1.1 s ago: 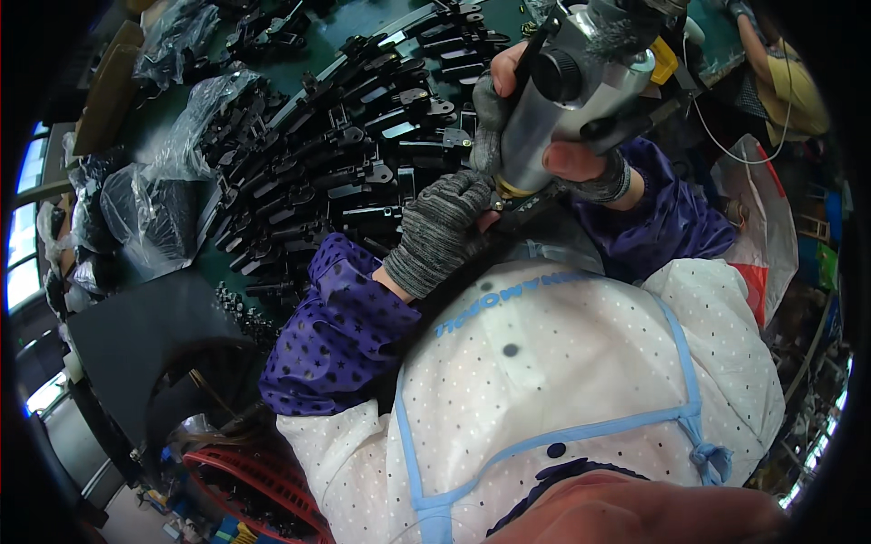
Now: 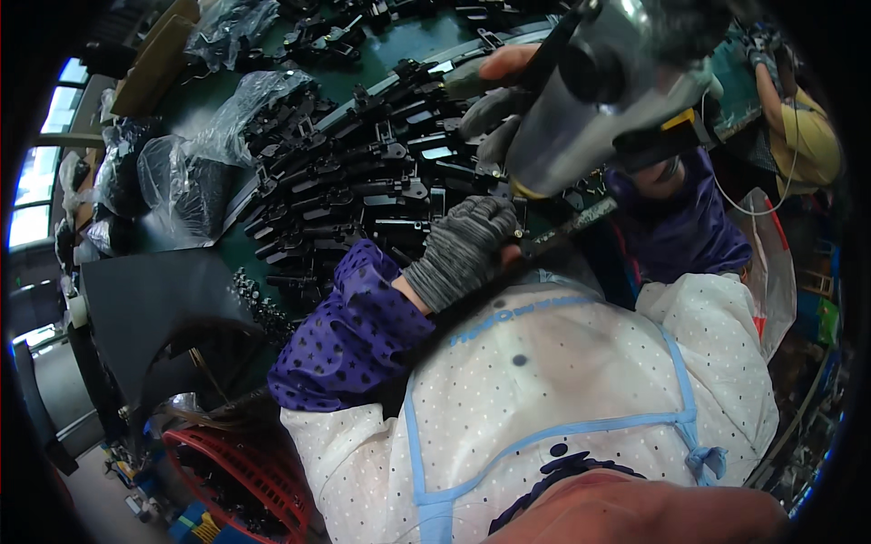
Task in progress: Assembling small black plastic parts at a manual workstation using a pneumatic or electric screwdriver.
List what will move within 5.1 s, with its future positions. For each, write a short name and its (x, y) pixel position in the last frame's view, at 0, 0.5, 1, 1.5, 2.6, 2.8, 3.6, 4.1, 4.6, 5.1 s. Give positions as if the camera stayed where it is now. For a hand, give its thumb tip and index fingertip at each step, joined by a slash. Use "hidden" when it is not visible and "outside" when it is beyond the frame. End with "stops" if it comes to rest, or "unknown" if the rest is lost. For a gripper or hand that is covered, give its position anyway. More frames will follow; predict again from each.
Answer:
silver pneumatic screwdriver: (596, 92) outside stops
bunch of black plastic latch assemblies: hidden (459, 122) (409, 43) (412, 28) hidden hidden hidden hidden hidden hidden
bunch of black plastic latch assemblies: hidden (438, 153) (438, 153) (445, 156) (410, 7) outside hidden hidden hidden hidden
left hand: (507, 262)/(511, 223) (512, 242)/(528, 198) (506, 214)/(522, 189) (514, 214)/(522, 188) (373, 9)/(396, 11) outside (566, 230)/(596, 193) (507, 250)/(529, 212) (314, 111)/(314, 97) (345, 83)/(334, 82)
right hand: (575, 138)/(495, 62) (445, 117)/(389, 75) (404, 30)/(408, 14) (469, 153)/(440, 127) outside (402, 21)/outside (473, 50)/(462, 39) (405, 91)/(407, 80) (554, 99)/(549, 87) (555, 133)/(548, 123)

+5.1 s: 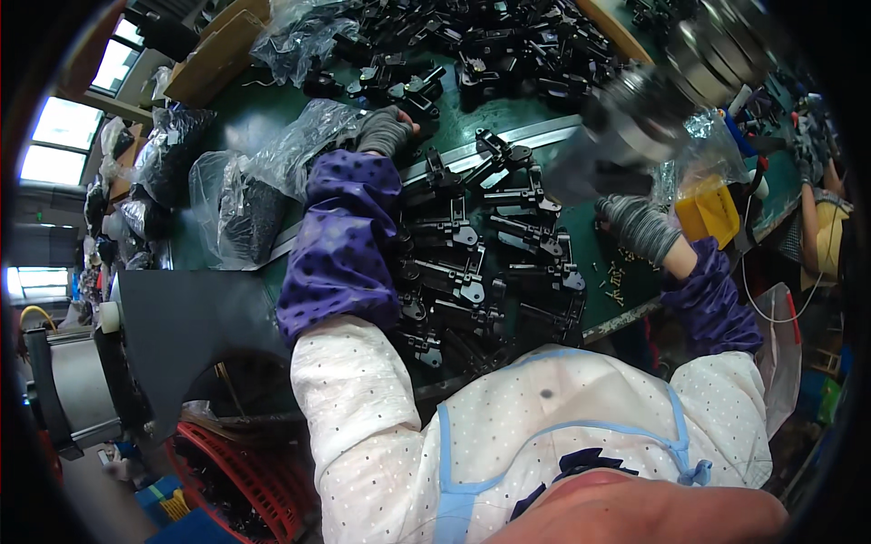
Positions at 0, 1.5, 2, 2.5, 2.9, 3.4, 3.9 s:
silver pneumatic screwdriver: (612, 143) (513, 86) (536, 68) (541, 75) (537, 70) (512, 69) (521, 66)
small black plastic part: (408, 129) hidden (527, 144) (530, 149) (534, 146) (531, 150) (518, 145)
left hand: (418, 129)/(407, 124) (511, 157)/(495, 147) (522, 159)/(510, 154) (525, 159)/(512, 153) (522, 158)/(509, 153) (525, 158)/(512, 151) (408, 155)/(416, 138)
right hand: (611, 227)/(606, 215) (550, 139)/(531, 73) (523, 65)/(516, 35) (532, 77)/(527, 56) (532, 71)/(511, 57) (501, 77)/(485, 54) (513, 91)/(498, 60)

